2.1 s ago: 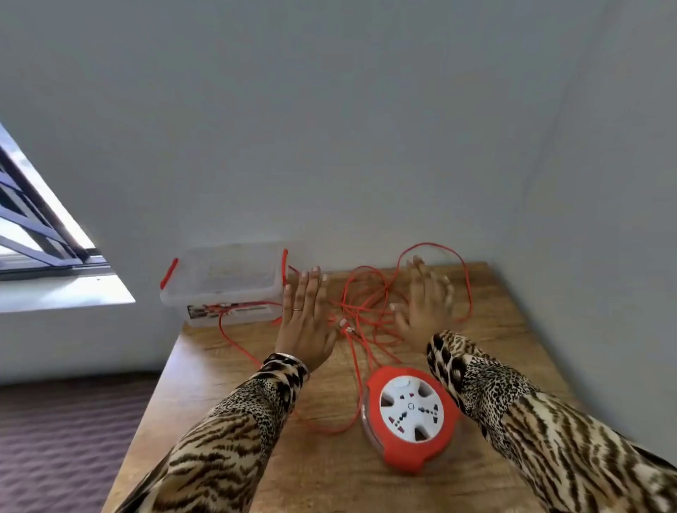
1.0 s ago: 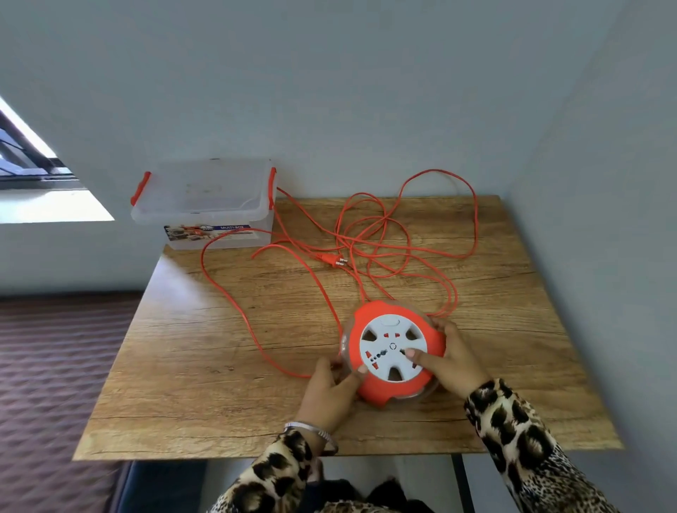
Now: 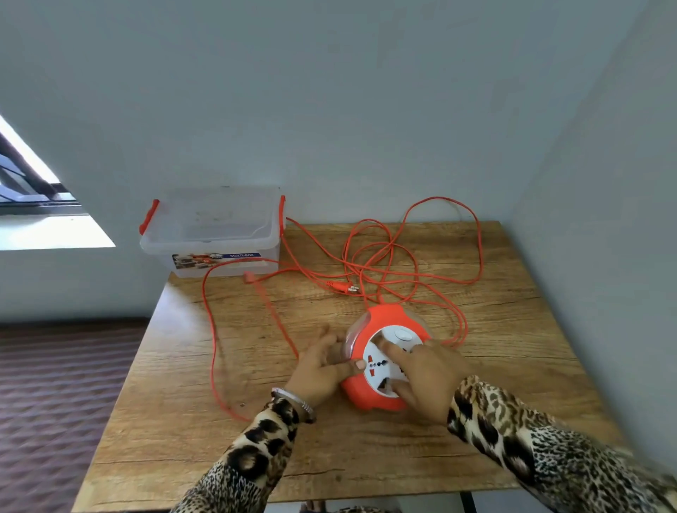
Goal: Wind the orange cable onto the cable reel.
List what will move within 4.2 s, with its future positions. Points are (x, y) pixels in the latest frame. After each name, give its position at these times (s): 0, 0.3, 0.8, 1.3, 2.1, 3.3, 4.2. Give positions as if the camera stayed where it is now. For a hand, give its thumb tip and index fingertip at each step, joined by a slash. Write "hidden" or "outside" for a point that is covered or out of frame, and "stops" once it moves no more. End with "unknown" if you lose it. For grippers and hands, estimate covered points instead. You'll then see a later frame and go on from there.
round orange and white cable reel: (387, 356) (389, 363) (407, 381) (410, 372) (409, 384) (424, 378) (426, 377)
left hand: (362, 365)/(358, 343) (365, 380)/(357, 355) (391, 417)/(369, 393) (385, 401)/(369, 376) (383, 401)/(379, 362) (397, 395)/(396, 355) (397, 401)/(389, 368)
right hand: (384, 375)/(374, 328) (381, 384)/(376, 335) (391, 381)/(420, 353) (410, 377)/(398, 382) (421, 402)/(385, 372) (448, 397)/(407, 379) (410, 389)/(438, 367)

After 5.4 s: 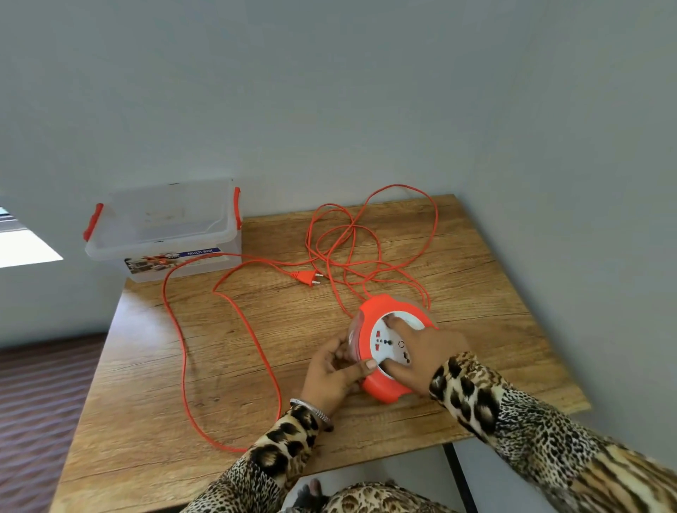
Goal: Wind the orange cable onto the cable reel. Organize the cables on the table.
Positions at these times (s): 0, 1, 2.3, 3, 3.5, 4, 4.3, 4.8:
round orange and white cable reel: (394, 346) (442, 323) (401, 350) (473, 316) (476, 318) (485, 365) stops
orange cable with plug: (323, 265) (323, 265) (323, 265) (323, 265) (312, 268) (319, 266) (302, 267) (283, 277)
left hand: (376, 365)/(365, 335) (423, 351)/(415, 334) (376, 318)/(378, 313) (384, 335)/(358, 304) (294, 273)/(296, 287) (314, 227)/(311, 246) (289, 218)/(278, 239) (223, 182)/(235, 183)
right hand: (380, 357)/(386, 313) (446, 315)/(434, 336) (391, 363)/(393, 311) (472, 303)/(487, 300) (457, 314)/(481, 294) (337, 274)/(334, 187) (340, 193)/(332, 194) (386, 180)/(393, 155)

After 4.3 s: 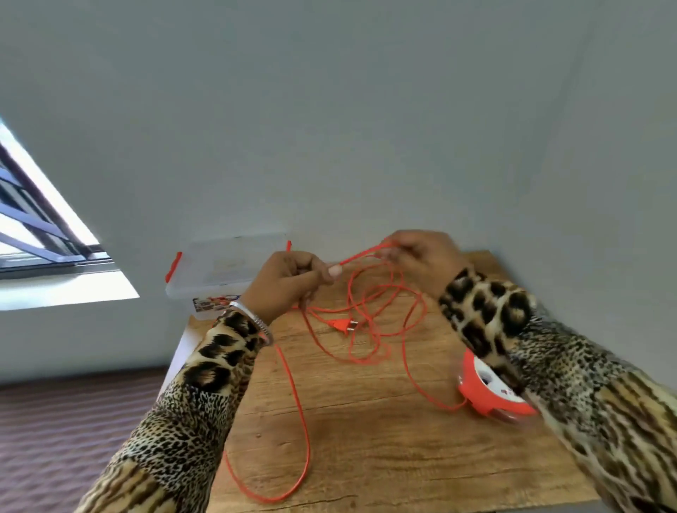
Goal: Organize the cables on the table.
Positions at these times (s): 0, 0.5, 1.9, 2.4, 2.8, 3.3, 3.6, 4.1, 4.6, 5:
orange cable with plug: (347, 310) (330, 319) (393, 308) (338, 316) (278, 329) (263, 334) (244, 349) (274, 343) (324, 313) (316, 310)
left hand: (338, 269)/(328, 285) (287, 238)/(295, 239) (402, 309)/(392, 319) (344, 282)/(353, 281) (184, 271)/(196, 264) (132, 310)/(160, 313) (157, 334)/(167, 341) (201, 381)/(202, 389) (304, 316)/(312, 323) (205, 290)/(210, 297)
right hand: (381, 249)/(374, 250) (421, 238)/(428, 218) (405, 124)/(395, 126) (341, 250)/(343, 260) (407, 229)/(403, 224) (320, 296)/(327, 287) (247, 370)/(251, 352) (307, 278)/(306, 285) (349, 236)/(338, 236) (424, 264)/(416, 267)

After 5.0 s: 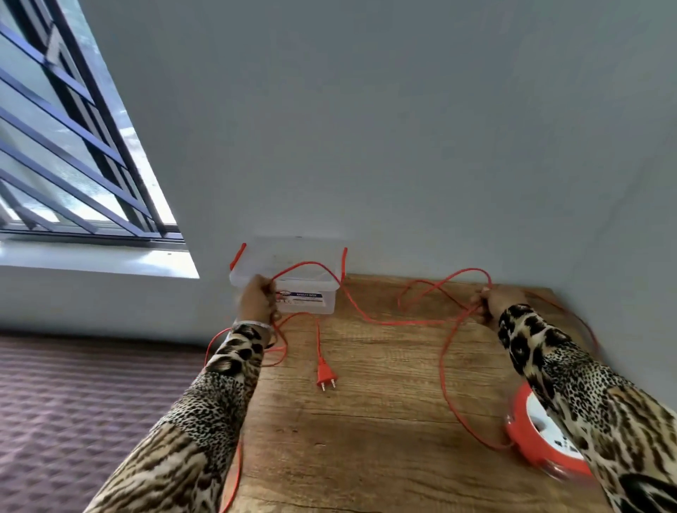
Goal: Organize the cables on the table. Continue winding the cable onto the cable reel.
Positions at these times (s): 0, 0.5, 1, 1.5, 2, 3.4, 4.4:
round orange and white cable reel: (550, 432) (550, 432) (550, 432) (550, 432) (550, 432) (512, 409) (500, 388)
orange cable with plug: (368, 319) (348, 350) (365, 340) (377, 336) stops
left hand: (269, 282)/(274, 290) (279, 350)/(286, 359) (324, 345)/(329, 344) (326, 356)/(330, 328) (338, 346)/(330, 302) (463, 430)/(455, 396) (462, 414)/(459, 378)
right hand: (484, 292)/(475, 294) (422, 335)/(426, 333) (421, 364)/(438, 327) (429, 357)/(429, 316) (403, 369)/(400, 323) (508, 433)/(502, 395) (474, 411)/(470, 364)

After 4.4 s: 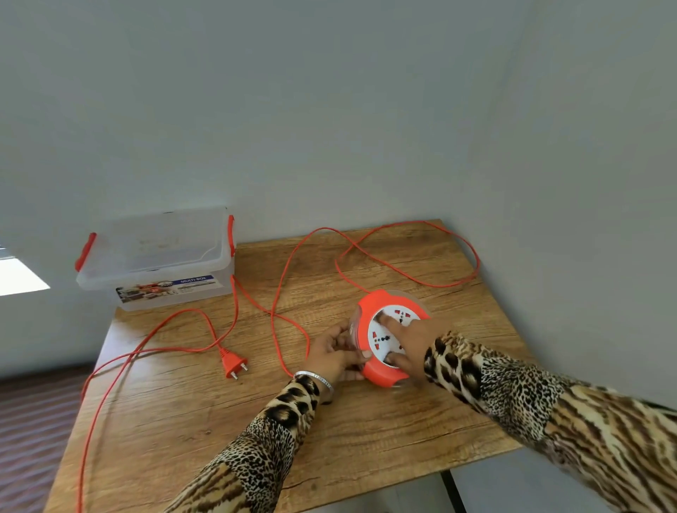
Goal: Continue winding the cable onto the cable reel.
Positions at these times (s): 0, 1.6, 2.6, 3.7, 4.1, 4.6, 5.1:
round orange and white cable reel: (391, 337) (392, 346) (406, 348) (406, 336) (398, 354) (395, 354) (399, 362)
left hand: (373, 359)/(366, 326) (374, 362)/(371, 332) (381, 341)/(378, 333) (383, 344)/(375, 329) (371, 340)/(374, 328) (371, 340)/(372, 329) (351, 322)/(348, 334)
right hand: (383, 353)/(375, 309) (393, 359)/(373, 320) (419, 347)/(407, 327) (396, 332)/(409, 335) (416, 367)/(394, 345) (395, 373)/(371, 337) (390, 370)/(393, 326)

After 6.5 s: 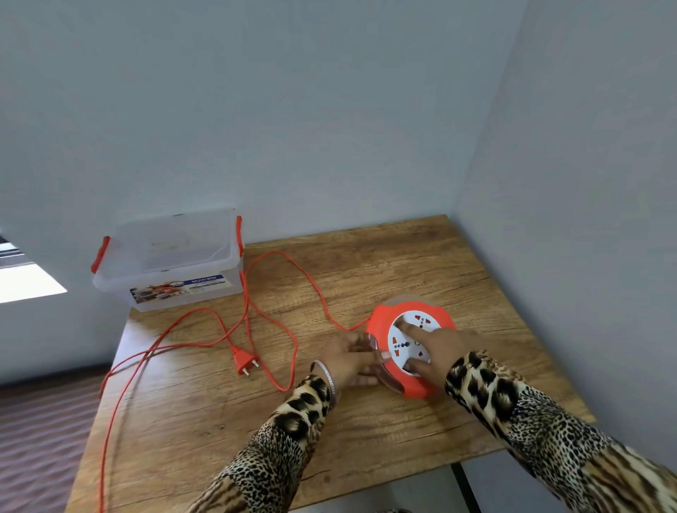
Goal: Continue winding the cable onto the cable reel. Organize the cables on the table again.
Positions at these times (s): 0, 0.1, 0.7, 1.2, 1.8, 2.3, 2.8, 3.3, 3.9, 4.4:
round orange and white cable reel: (413, 345) (404, 342) (390, 329) (390, 343) (388, 381) (384, 368) (390, 353) (399, 376) (397, 352) (403, 328)
left hand: (391, 356)/(383, 346) (387, 353)/(380, 341) (372, 348)/(367, 337) (361, 353)/(362, 344) (358, 368)/(362, 365) (359, 360)/(360, 356) (363, 352)/(360, 344) (365, 359)/(368, 347) (370, 350)/(368, 344) (384, 339)/(378, 332)
right hand: (403, 353)/(396, 312) (400, 345)/(391, 306) (379, 335)/(390, 298) (385, 346)/(384, 356) (408, 379)/(369, 380) (382, 378)/(366, 336) (387, 347)/(402, 350) (422, 364)/(385, 382) (405, 365)/(371, 340) (396, 322)/(407, 317)

